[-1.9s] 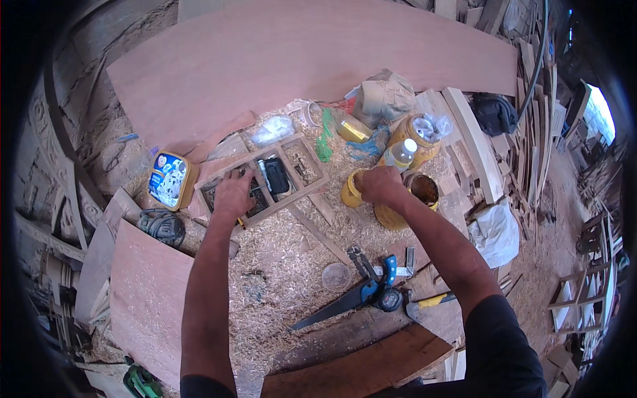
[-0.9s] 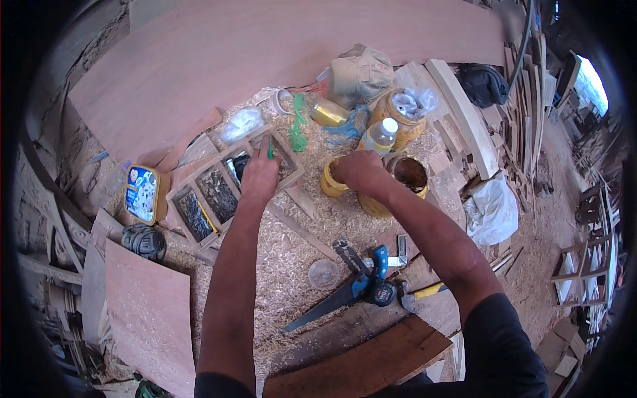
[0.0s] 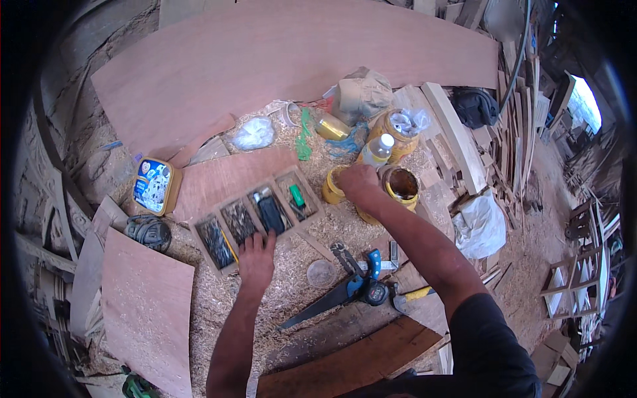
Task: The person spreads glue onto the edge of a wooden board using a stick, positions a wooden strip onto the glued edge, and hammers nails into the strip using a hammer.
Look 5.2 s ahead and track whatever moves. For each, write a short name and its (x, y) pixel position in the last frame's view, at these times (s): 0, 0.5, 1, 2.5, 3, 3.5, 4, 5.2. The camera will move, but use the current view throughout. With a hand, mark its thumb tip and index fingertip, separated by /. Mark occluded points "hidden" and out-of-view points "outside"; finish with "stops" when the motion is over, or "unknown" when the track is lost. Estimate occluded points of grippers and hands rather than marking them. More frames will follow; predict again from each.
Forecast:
wooden compartment tray: (257, 219) (269, 253) stops
wooden glue spreader stick: hidden (351, 176) (373, 198) (409, 331) (408, 335) (412, 327) (426, 321) (440, 309)
curved brown wooden board: (351, 365) (351, 365) (351, 365) (369, 339) (362, 328) (364, 325) (367, 321) (372, 321)
left hand: (267, 249)/(270, 231) (288, 281)/(289, 262) (312, 364)/(306, 334) (311, 375)/(289, 373) (311, 375)/(287, 370) (311, 372)/(289, 369) stops
right hand: (347, 185)/(350, 181) (368, 181)/(368, 175) (396, 220)/(393, 208) (434, 329)/(423, 325) (428, 349)/(419, 338) (411, 350)/(414, 336) (431, 340)/(434, 327) (446, 333)/(448, 317)

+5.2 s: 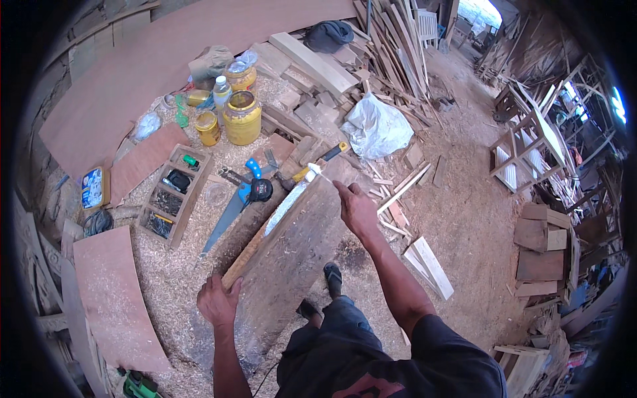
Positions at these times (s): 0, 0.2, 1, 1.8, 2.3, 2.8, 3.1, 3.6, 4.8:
wooden glue spreader stick: (324, 177) (314, 187) (330, 172) (274, 232) (256, 247) (227, 294) (226, 293) (228, 288) (240, 276)
curved brown wooden board: (278, 219) (276, 221) (278, 218) (275, 223) (266, 230) stops
left hand: (239, 281)/(220, 282) (239, 281)/(220, 283) (238, 281)/(219, 280) (245, 277)/(226, 276) (237, 285)/(217, 279) (231, 290)/(215, 286) stops
right hand: (347, 198)/(338, 182) (340, 202)/(331, 188) (350, 191)/(340, 176) (306, 247)/(286, 234) (290, 265)/(269, 253) (265, 294)/(237, 287) (262, 292)/(236, 288) (265, 295)/(240, 288) (273, 281)/(251, 273)

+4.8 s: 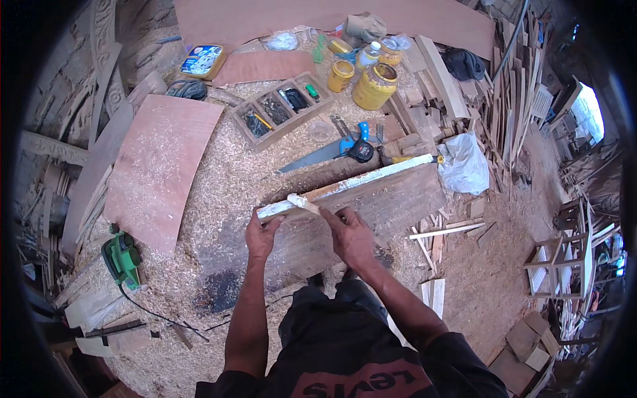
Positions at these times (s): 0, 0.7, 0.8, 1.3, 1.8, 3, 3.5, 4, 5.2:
wooden glue spreader stick: (310, 206) (325, 200) (339, 201) (340, 196) (344, 188) (293, 214) (286, 206) (375, 181) (426, 169)
left hand: (281, 217)/(267, 207) (278, 217)/(266, 206) (277, 218)/(265, 208) (277, 218)/(264, 208) (277, 218)/(263, 206) (280, 219)/(264, 207) (282, 219)/(270, 208) (278, 219)/(266, 210) (266, 229)/(258, 218)
right hand: (335, 228)/(323, 209) (347, 225)/(338, 206) (361, 221)/(353, 203) (355, 225)/(348, 207) (371, 198)/(357, 184) (323, 239)/(310, 214) (317, 231)/(304, 206) (385, 215)/(381, 191) (427, 196)/(430, 179)

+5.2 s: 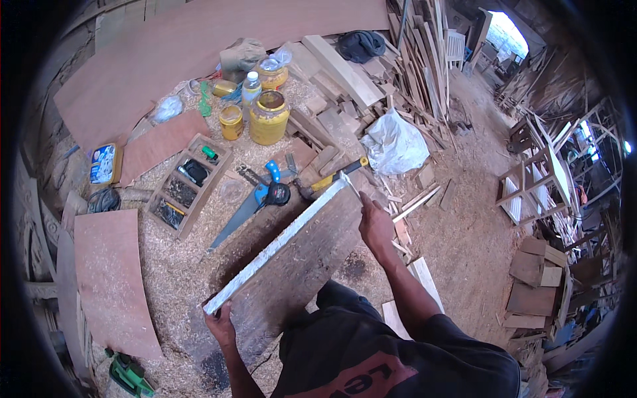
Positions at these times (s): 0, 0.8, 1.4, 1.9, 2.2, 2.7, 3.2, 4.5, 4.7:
curved brown wooden board: (280, 244) (288, 261) (277, 270) (254, 268) (229, 279) (215, 279) (202, 280) (274, 240) (275, 238)
long pale wooden strip: (416, 204) (416, 204) (416, 204) (416, 204) (416, 204) (405, 215) (414, 206) (397, 151) (376, 156)
left hand: (227, 304)/(216, 296) (236, 315)/(217, 311) (215, 322)/(207, 316) (205, 339)/(195, 327) (203, 354)/(197, 346) (197, 368)/(200, 360) (161, 361)/(165, 350) (224, 301)/(205, 296) (225, 300)/(209, 295)
right hand: (363, 212)/(360, 194) (237, 121)/(235, 119) (347, 131)/(343, 124) (406, 235)/(406, 237) (383, 256)/(383, 254) (375, 243)/(379, 234) (403, 231)/(405, 220) (406, 119)/(408, 103) (370, 123)/(371, 98)

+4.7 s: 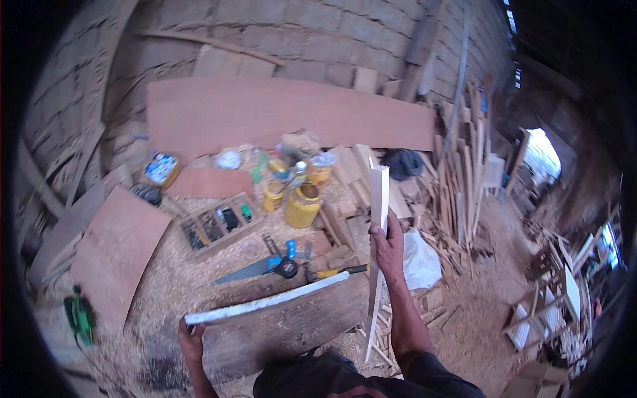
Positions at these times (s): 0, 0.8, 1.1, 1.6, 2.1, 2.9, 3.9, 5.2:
long pale wooden strip: (377, 259) (192, 319) (199, 325) (249, 342) (317, 323) (322, 279) (319, 278) (291, 289)
left hand: (202, 326)/(190, 315) (204, 321)/(165, 303) (206, 327)/(183, 301) (200, 335)/(184, 311) (194, 324)/(175, 304) (189, 318)/(178, 303) (188, 321)/(177, 304) (178, 315)/(180, 315)
right hand: (372, 225)/(378, 206) (217, 327)/(199, 305) (222, 336)/(207, 313) (302, 358)/(296, 346) (329, 329)/(328, 316) (322, 282)/(314, 269) (350, 260)/(349, 266) (361, 258)/(357, 260)

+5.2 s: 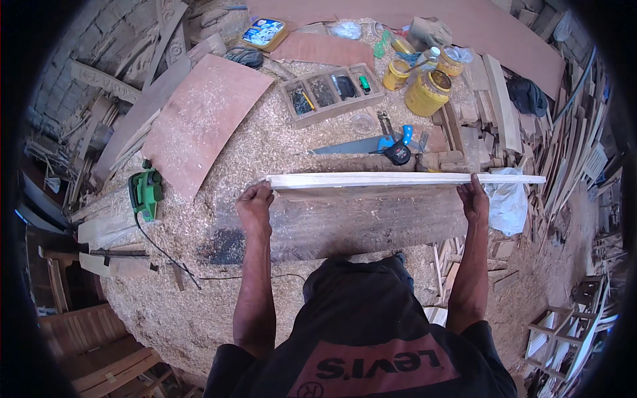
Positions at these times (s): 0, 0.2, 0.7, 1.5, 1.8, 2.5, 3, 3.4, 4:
curved brown wooden board: (366, 188) (368, 185) (371, 184) (360, 195) (349, 200) (357, 194) (361, 186) (369, 192) (371, 189)
long pale wooden strip: (403, 179) (405, 177) (413, 176) (415, 189) (407, 192) (409, 190) (417, 190) (420, 199) (419, 198)
yellow and black hammer: (451, 178) (451, 178) (451, 178) (451, 178) (434, 174) (491, 220) (411, 174) stops
left hand: (265, 183)/(267, 183) (268, 180)/(270, 180) (264, 181)/(265, 179) (242, 187)/(245, 185) (241, 188)/(243, 188) (252, 187)/(254, 186) (261, 195)/(259, 196) (296, 107)/(295, 104) (304, 89)/(303, 90)
right hand: (475, 174)/(469, 174) (477, 174)/(470, 174) (472, 176)/(469, 179) (461, 188)/(458, 178) (431, 183)/(427, 172) (463, 231)/(464, 230) (389, 192)/(393, 191) (393, 202)/(396, 199) (391, 200)/(396, 197)

